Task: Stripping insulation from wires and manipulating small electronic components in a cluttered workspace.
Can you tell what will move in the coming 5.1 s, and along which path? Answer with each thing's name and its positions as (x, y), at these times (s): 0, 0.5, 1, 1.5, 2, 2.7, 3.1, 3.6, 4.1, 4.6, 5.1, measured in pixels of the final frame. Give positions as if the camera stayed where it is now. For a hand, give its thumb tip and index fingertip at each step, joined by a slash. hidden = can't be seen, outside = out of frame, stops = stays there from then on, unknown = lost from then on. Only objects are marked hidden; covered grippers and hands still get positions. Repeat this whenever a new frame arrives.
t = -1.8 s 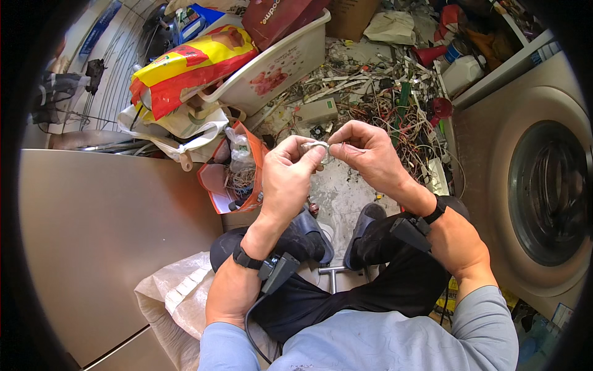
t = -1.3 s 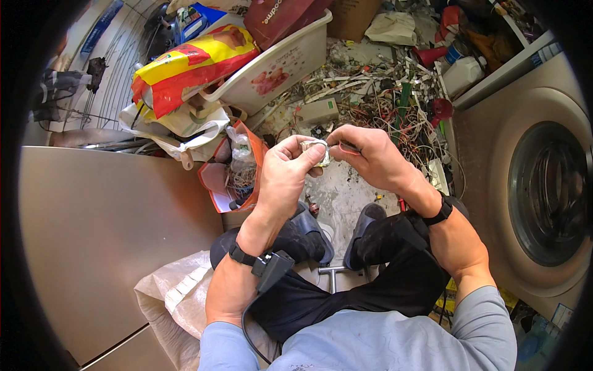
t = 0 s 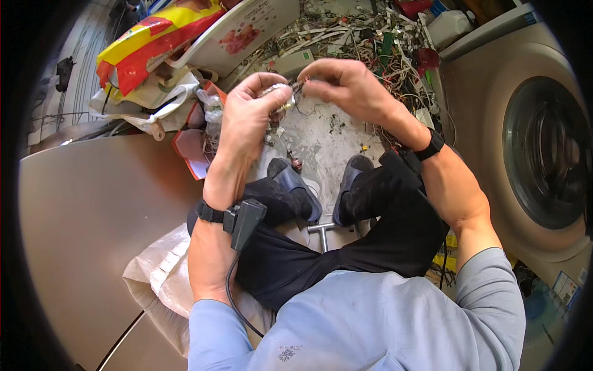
small electrical component with short wires: (286, 96) (260, 78) (269, 65) (277, 70) (268, 78) (283, 89) (260, 86) (237, 93) (241, 83) (257, 93) (260, 84)
left hand: (290, 90)/(288, 82) (263, 67)/(261, 59) (273, 53)/(273, 47) (274, 65)/(276, 55) (272, 66)/(272, 60) (289, 80)/(287, 76) (267, 77)/(265, 71) (241, 84)/(245, 80) (242, 98)/(244, 99) (263, 83)/(262, 79) (266, 77)/(264, 74)
right hand: (304, 87)/(300, 80) (323, 121)/(323, 107) (387, 63)/(378, 61) (422, 192)/(424, 189) (391, 255)/(391, 255) (394, 277)/(395, 275) (398, 284)/(401, 284) (381, 271)/(382, 268) (383, 269)/(383, 266) (397, 246)/(396, 248) (409, 203)/(408, 201)

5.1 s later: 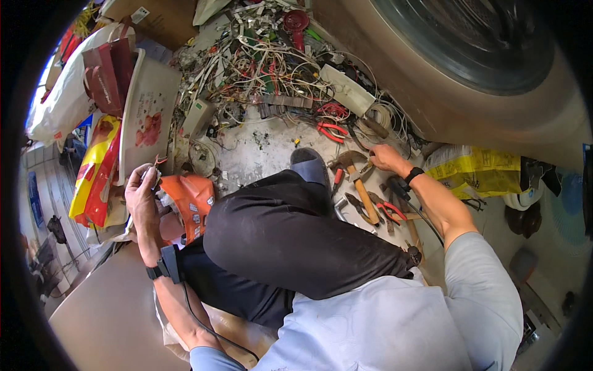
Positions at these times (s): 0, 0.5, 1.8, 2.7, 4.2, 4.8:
small electrical component with short wires: (153, 174) (151, 182) (153, 178) (154, 176) (276, 53) (275, 45)
tangled white cable: hidden hidden hidden hidden (288, 34) (273, 60)
off-white rectangular metal casing: (347, 90) (345, 86) (365, 123) stops
left hand: (151, 168)/(152, 165) (151, 177)/(152, 177) (153, 174)/(155, 173) (155, 175)/(154, 172) (284, 61)/(284, 51) (269, 50)/(273, 43)
right hand: (372, 159)/(373, 157) (367, 105)/(368, 92) (351, 93)/(353, 88) (295, 49)/(303, 50) outside (287, 7)/(294, 4)

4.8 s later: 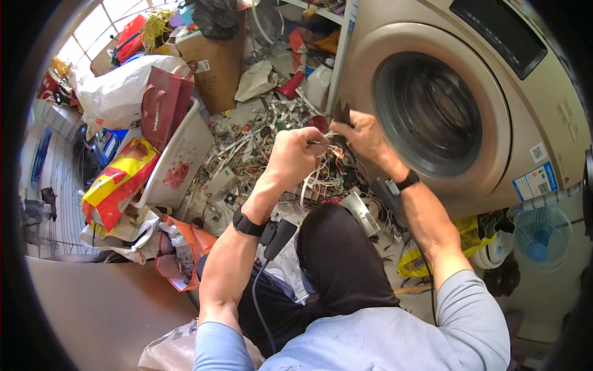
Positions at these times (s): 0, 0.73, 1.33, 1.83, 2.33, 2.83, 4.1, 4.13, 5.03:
small electrical component with short wires: (329, 147) (295, 137) (333, 153) (308, 156) hidden hidden hidden hidden (228, 178)
large dark metal shears: (342, 119) (372, 102) (362, 127) (337, 138) (335, 131) (306, 125) (276, 132) (279, 134) (242, 166)
tangled white cable: (322, 156) (330, 151) (325, 168) (330, 168) (334, 158) (342, 131) (287, 100) (286, 109) (362, 161)
left hand: (325, 150)/(328, 145) (291, 140)/(292, 135) (327, 156)/(328, 148) (301, 159)/(308, 153) (300, 156)/(306, 149) (274, 155)/(275, 147) (255, 166)/(261, 161) (259, 170)/(267, 167) (224, 181)/(226, 176)
right hand: (337, 123)/(339, 121) (372, 98)/(361, 99) (352, 154)/(344, 145) (355, 151)/(346, 142) (369, 121)/(361, 124) (412, 110)/(406, 110) (335, 110)/(328, 97) (331, 106)/(323, 96) (389, 174)/(385, 173)

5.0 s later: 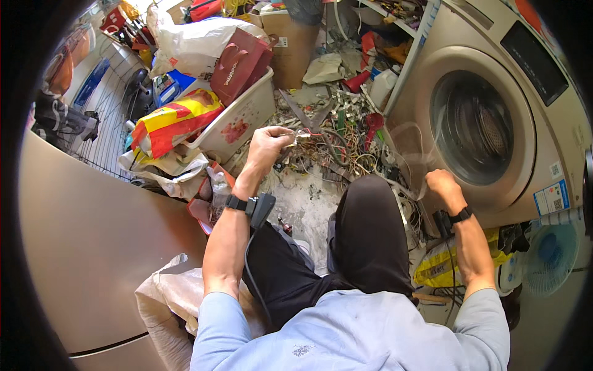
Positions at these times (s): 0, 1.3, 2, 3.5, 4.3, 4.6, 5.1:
small electrical component with short wires: (296, 136) (306, 147) (237, 129) (260, 146) stops
large dark metal shears: (312, 129) (293, 102) (286, 142) (293, 147) stops
left hand: (293, 137)/(295, 134) (301, 152)/(300, 147) (237, 129)/(234, 124) (257, 141)/(258, 137) (262, 147)/(263, 141) (261, 145)/(262, 138) (263, 144)/(267, 139)
right hand: (429, 173)/(426, 172) (284, 128)/(283, 128) (297, 157)/(301, 144) (311, 158)/(315, 147) (301, 161)/(310, 144) (304, 160)/(318, 146) (302, 157)/(314, 141)

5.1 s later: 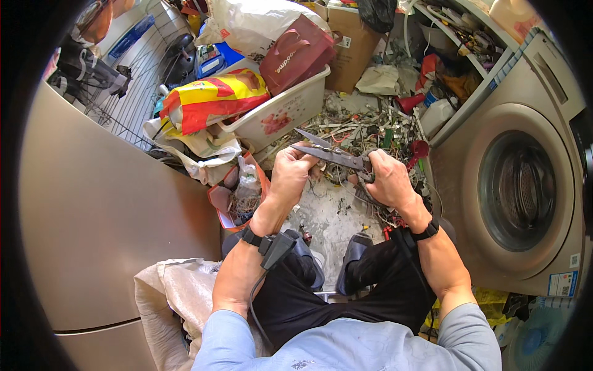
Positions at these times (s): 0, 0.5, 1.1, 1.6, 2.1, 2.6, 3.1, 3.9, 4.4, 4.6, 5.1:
small electrical component with short wires: (314, 160) (315, 162) (318, 164) (318, 165) (327, 153) (163, 231) (219, 227) (332, 214) (356, 158) (356, 150) (354, 157)
large dark metal shears: (350, 161) (349, 165) (349, 170) (348, 173) (348, 168) (339, 179) (339, 174) (374, 154) (389, 119) (400, 128) (394, 132)
left hand: (318, 153)/(324, 150) (319, 158)/(325, 154) (318, 166)/(324, 157) (318, 161)/(329, 152) (322, 148)/(326, 145) (158, 240)/(155, 229) (148, 333)/(142, 328) (325, 221)/(325, 214) (351, 161)/(354, 153) (348, 151)/(350, 144) (351, 159)/(349, 155)
right hand: (355, 178)/(373, 164) (361, 183)/(372, 171) (359, 186)/(372, 176) (350, 195)/(359, 185) (350, 192)/(363, 200) (347, 200)/(353, 202) (343, 199)/(356, 201) (343, 203)/(331, 199) (363, 154)/(358, 148) (371, 157)/(372, 148) (363, 163)/(365, 158)

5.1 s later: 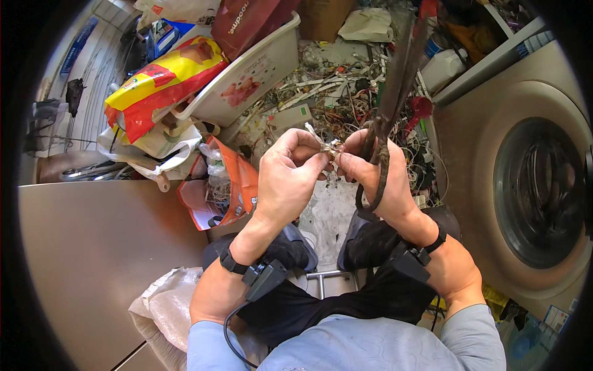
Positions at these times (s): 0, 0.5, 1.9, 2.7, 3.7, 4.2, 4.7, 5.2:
small electrical component with short wires: (329, 150) (330, 159) (330, 171) (334, 161) (317, 151) (304, 142) (332, 151) (310, 139)
large dark metal shears: (389, 109) (390, 112) (382, 109) (393, 107) (369, 115) (381, 108) (393, 106) (377, 106)
left hand: (324, 154)/(321, 148) (325, 161)/(329, 150) (320, 164)/(332, 169) (327, 165)/(331, 162) (317, 153)/(317, 157) (296, 144)/(299, 140) (327, 152)/(325, 144) (309, 144)/(313, 144)
right hand: (342, 160)/(346, 149) (345, 163)/(346, 154) (341, 161)/(343, 154) (351, 146)/(356, 139) (337, 157)/(347, 149) (346, 148)/(347, 150) (351, 158)/(357, 145) (349, 154)/(354, 146)

